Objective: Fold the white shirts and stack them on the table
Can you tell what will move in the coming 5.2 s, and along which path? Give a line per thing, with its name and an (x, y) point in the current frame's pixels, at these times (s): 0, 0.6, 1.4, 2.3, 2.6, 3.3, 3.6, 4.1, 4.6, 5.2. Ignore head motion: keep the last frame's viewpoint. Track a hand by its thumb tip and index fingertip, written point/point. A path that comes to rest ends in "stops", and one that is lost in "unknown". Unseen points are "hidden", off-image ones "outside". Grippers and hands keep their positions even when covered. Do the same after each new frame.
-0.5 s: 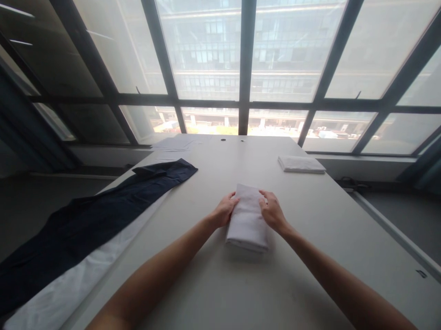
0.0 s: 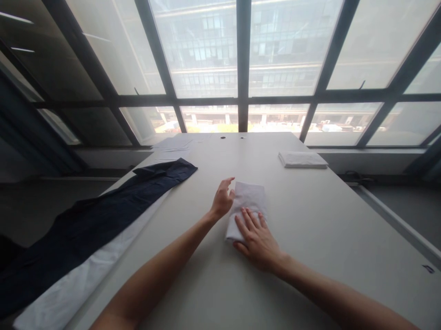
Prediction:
folded white shirt: (248, 211) (261, 210) (260, 210) (262, 206) (262, 208) (264, 207) (263, 209) (268, 209) (276, 212) (276, 212)
left hand: (236, 190)/(238, 181) (237, 199)/(237, 191) (234, 198)/(240, 194) (233, 206)/(245, 201) (228, 212)/(240, 206) (259, 206)/(263, 194) (245, 195)/(245, 186) (240, 201)/(244, 194) (246, 210)/(252, 201) (245, 208)/(250, 203)
right hand: (235, 244)/(235, 217) (297, 223)/(280, 212) (284, 225)/(277, 223) (294, 216)/(279, 208) (291, 229)/(276, 220) (261, 213)/(269, 198) (269, 220)/(286, 204) (293, 208)/(290, 196) (266, 224)/(256, 216) (260, 236)/(250, 225)

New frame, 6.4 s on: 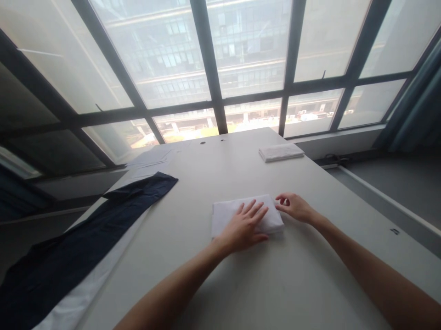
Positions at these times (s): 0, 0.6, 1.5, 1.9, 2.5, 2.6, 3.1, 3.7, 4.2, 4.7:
folded white shirt: (247, 216) (245, 217) (248, 219) (242, 220) (242, 219) (242, 221) (241, 217) (266, 195) (284, 143) (282, 145)
left hand: (266, 237)/(268, 209) (255, 208)/(262, 200) (242, 216)/(242, 201) (237, 212)/(240, 200) (211, 211)/(210, 210) (212, 221)/(210, 223) (215, 219)/(218, 218) (238, 203)/(241, 197) (266, 150)/(264, 146) (267, 149)/(264, 145)
right hand: (276, 206)/(275, 202) (269, 200)/(270, 202) (261, 212)/(258, 198) (248, 231)/(244, 209) (280, 210)/(276, 212) (278, 216)/(277, 220) (266, 219)/(264, 217) (296, 193)/(292, 189) (304, 142)/(302, 138) (298, 143)/(298, 139)

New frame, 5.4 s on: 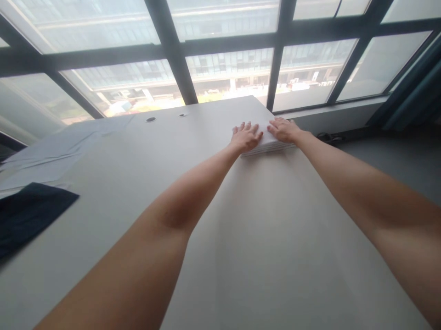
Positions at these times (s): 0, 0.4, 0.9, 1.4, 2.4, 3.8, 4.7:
left hand: (264, 132)/(259, 125) (219, 126)/(212, 120) (174, 212)/(172, 192) (179, 267)/(180, 234) unknown
right hand: (268, 126)/(269, 121) (309, 112)/(305, 115) (234, 190)/(234, 179) (186, 265)/(194, 233) (192, 262)/(197, 234) (195, 260)/(200, 232) (197, 259)/(200, 233)

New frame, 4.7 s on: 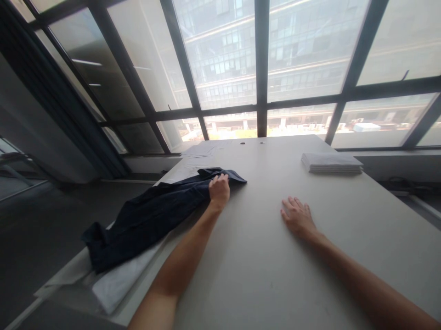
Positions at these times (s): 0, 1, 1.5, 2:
dark navy shirt: (158, 211) (199, 204) (217, 207) (245, 215)
left hand: (227, 179)/(229, 178) (211, 222)/(221, 213) (249, 221)/(250, 210) unknown
right hand: (284, 210)/(283, 202) (283, 211)/(283, 202) (284, 208)/(284, 197) (287, 202)/(284, 196)

